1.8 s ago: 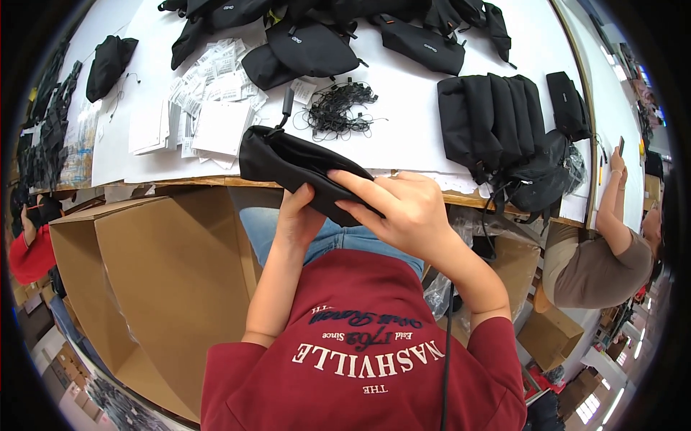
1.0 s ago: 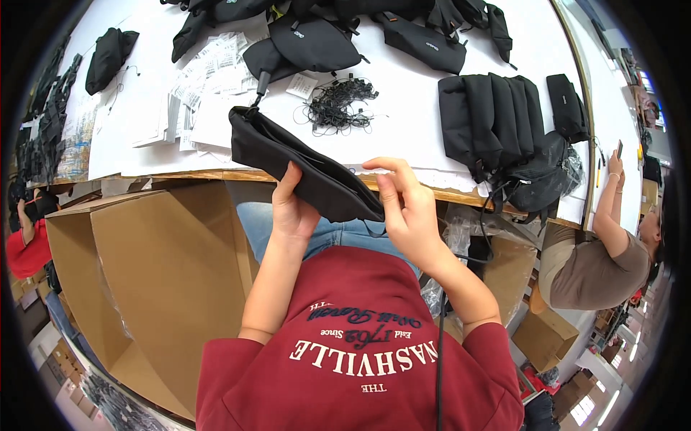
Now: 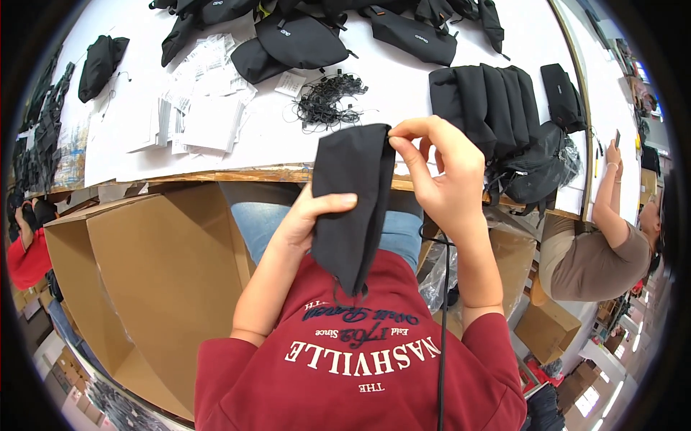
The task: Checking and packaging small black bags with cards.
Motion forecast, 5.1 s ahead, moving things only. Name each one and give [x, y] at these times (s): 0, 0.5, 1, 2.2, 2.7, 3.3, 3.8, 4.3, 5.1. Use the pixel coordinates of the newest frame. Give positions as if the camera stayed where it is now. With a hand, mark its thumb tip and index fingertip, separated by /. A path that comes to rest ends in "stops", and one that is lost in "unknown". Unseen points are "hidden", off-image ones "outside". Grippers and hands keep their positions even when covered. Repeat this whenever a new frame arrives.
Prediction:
black zippered pouch: [351, 203] [350, 219] [307, 165] [351, 172] [350, 177] [372, 184] [557, 93] stops
left hand: [348, 199]/[357, 176] [349, 171]/[363, 159] [285, 82]/[294, 100] [265, 189]/[269, 76] [297, 171]/[287, 131] [272, 180]/[287, 158] [219, 134]/[203, 118] [227, 136]/[207, 121] [229, 143]/[197, 125]
right hand: [396, 145]/[401, 138] [380, 184]/[382, 176] [344, 249]/[344, 241] [412, 179]/[391, 157] [425, 190]/[409, 130] [412, 207]/[411, 176] [543, 121]/[553, 115] [510, 100]/[510, 100] [408, 42]/[406, 50]

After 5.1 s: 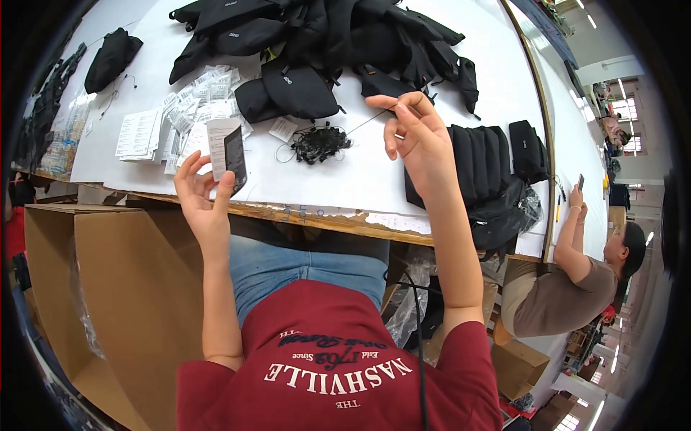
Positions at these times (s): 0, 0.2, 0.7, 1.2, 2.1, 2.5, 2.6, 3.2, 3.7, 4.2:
black and white hang tag card: [227, 154] [240, 165] [340, 199] [327, 149] [339, 217] [344, 228] [339, 229] [326, 256] [331, 254] [351, 227]
thin black tag string: [365, 122] [369, 130] [353, 113] [361, 142] [375, 194] [381, 200] [374, 202] [349, 232] [348, 228] [345, 192]
left hand: [226, 174]/[199, 151] [239, 184]/[215, 155] [338, 207]/[335, 182] [333, 162]/[318, 148] [347, 228]/[337, 203] [344, 233]/[349, 215] [339, 234]/[345, 219] [340, 233]/[343, 232] [342, 230]/[346, 229] [324, 171]/[324, 164]
right hand: [396, 108]/[392, 113] [385, 104]/[385, 104] [352, 115]/[349, 105] [447, 123]/[438, 113] [376, 205]/[385, 194] [369, 214]/[383, 200] [367, 216]/[377, 201] [355, 239]/[361, 232] [355, 235]/[360, 227] [357, 226]/[355, 229]

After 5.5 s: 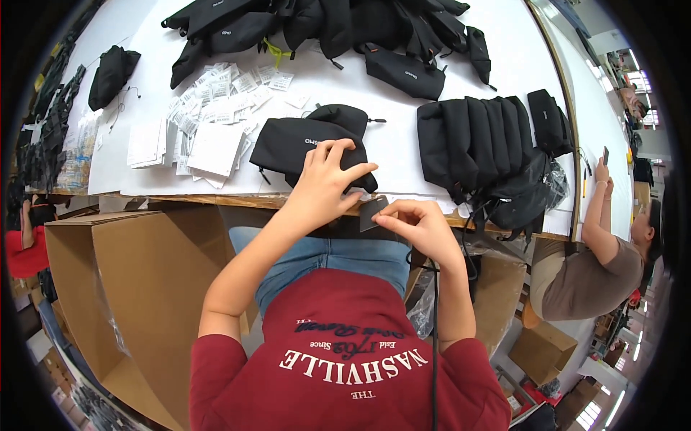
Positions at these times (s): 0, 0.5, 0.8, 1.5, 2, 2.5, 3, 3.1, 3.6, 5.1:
black zippered pouch: [308, 149] [304, 158] [304, 159] [299, 159] [299, 165] [299, 165] [299, 165] [297, 173] [297, 177] [326, 243]
black and white hang tag card: [374, 212] [361, 198] [354, 199] [354, 220] [349, 207] [351, 204] [349, 233] hidden hidden hidden
thin black tag string: [377, 198] [342, 208] [340, 209] [350, 211] [347, 223] [345, 227] [332, 219] hidden hidden hidden
left hand: [355, 191]/[368, 172] [329, 213]/[326, 207] [328, 216]/[329, 207] [330, 219]/[334, 214] [339, 227]/[339, 230] [337, 229]/[336, 234] [351, 261]/[346, 258] [360, 272]/[357, 267] [365, 284]/[361, 278] [305, 268]/[332, 246]
right hand: [380, 222]/[380, 224] [355, 213]/[356, 209] [346, 219]/[347, 213] [366, 209]/[362, 198] [359, 216]/[357, 200] [351, 226]/[354, 210] [336, 209]/[337, 188] [311, 214]/[312, 178] [310, 217]/[308, 159] [347, 228]/[349, 228]

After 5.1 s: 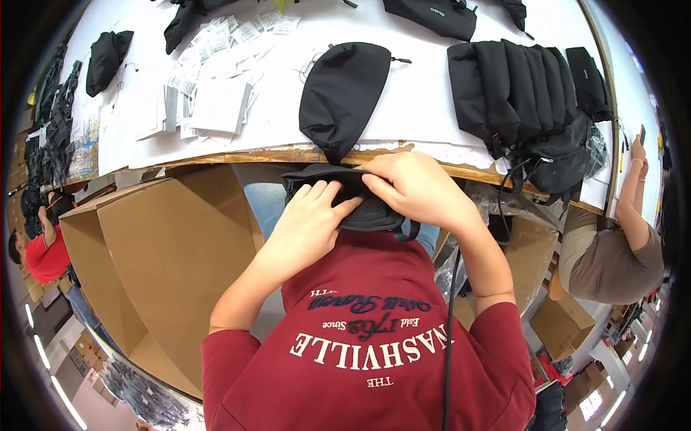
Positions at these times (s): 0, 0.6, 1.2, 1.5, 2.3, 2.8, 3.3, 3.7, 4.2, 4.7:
black zippered pouch: [345, 198] [343, 201] [343, 206] [339, 216] [317, 174] [321, 200] [339, 228] [342, 228] [339, 218] [329, 196]
black and white hang tag card: hidden hidden hidden hidden [351, 219] [452, 187] [418, 133] [401, 176] [405, 161] [415, 144]
thin black tag string: hidden hidden hidden hidden [362, 188] [390, 190] [416, 191] [414, 219] hidden hidden
left hand: [324, 225]/[355, 200] [321, 217]/[331, 204] [320, 222]/[330, 212] [328, 242]/[351, 228] [321, 191]/[311, 184] [314, 207]/[306, 199] [347, 241]/[340, 235] [348, 242]/[339, 237] [335, 232]/[329, 221] [326, 219]/[326, 207]
right hand: [370, 181]/[373, 180] [372, 189]/[368, 182] [368, 200]/[361, 189] [360, 209]/[356, 201] [351, 241]/[356, 180] [469, 176]/[452, 150] [433, 120]/[421, 127] [402, 159]/[379, 170] [423, 140]/[421, 152] [431, 134]/[433, 141]

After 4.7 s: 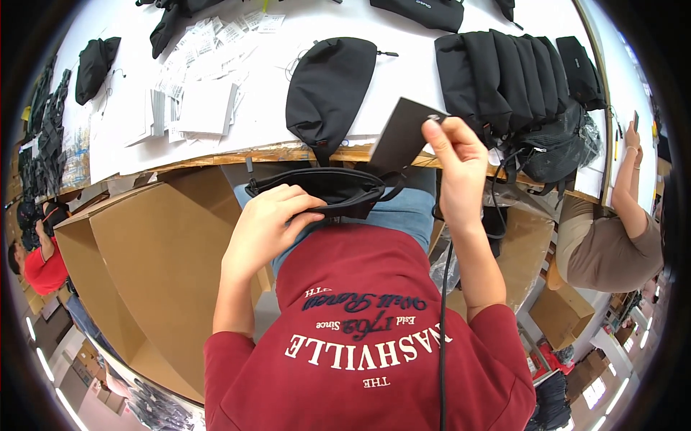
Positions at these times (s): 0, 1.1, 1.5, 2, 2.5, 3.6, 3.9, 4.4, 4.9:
black zippered pouch: [318, 194] [348, 203] [343, 145] [309, 124] [315, 120] [355, 158] [356, 164] [355, 193] [348, 193]
small white printed packet: hidden [227, 57] [315, 62] hidden hidden hidden hidden hidden hidden
left hand: [317, 217]/[317, 205] [235, 61]/[230, 47] [296, 59]/[300, 53] [298, 147]/[311, 120] [292, 131]/[293, 108] [353, 155]/[350, 133] [352, 158]/[352, 135] [345, 169]/[358, 146] [339, 144]/[353, 133]
right hand: [421, 127]/[423, 134] [375, 227]/[384, 216] [387, 185]/[391, 173] [360, 180]/[363, 163] [422, 156]/[413, 130] [372, 178]/[391, 170] [411, 130]/[430, 99] [402, 133]/[405, 128] [394, 143]/[399, 140]

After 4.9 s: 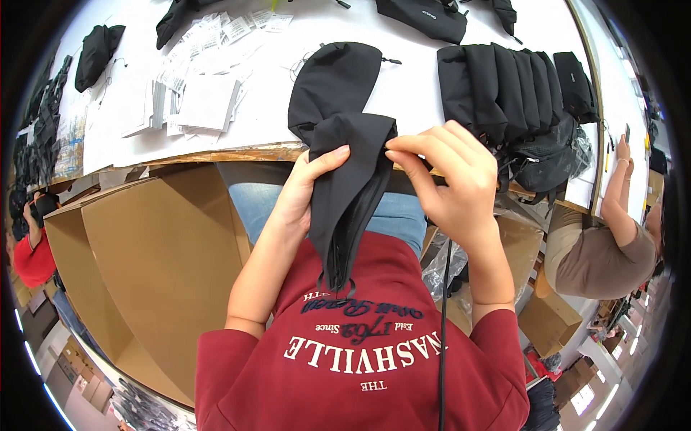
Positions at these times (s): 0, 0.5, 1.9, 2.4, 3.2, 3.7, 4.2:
black zippered pouch: [349, 194] [342, 196] [332, 167] [310, 143] [349, 150] [346, 151] [351, 163]
left hand: [341, 146]/[354, 136] [334, 145]/[349, 143] [318, 121]/[334, 121] [280, 108]/[302, 103] [284, 170]/[248, 108] [279, 156]/[276, 134] [257, 156]/[259, 135]
right hand: [397, 147]/[402, 144] [368, 199]/[370, 192] [355, 216]/[356, 210] [364, 219]/[363, 192] [411, 173]/[418, 100] [426, 159]/[423, 130] [408, 191]/[405, 163]

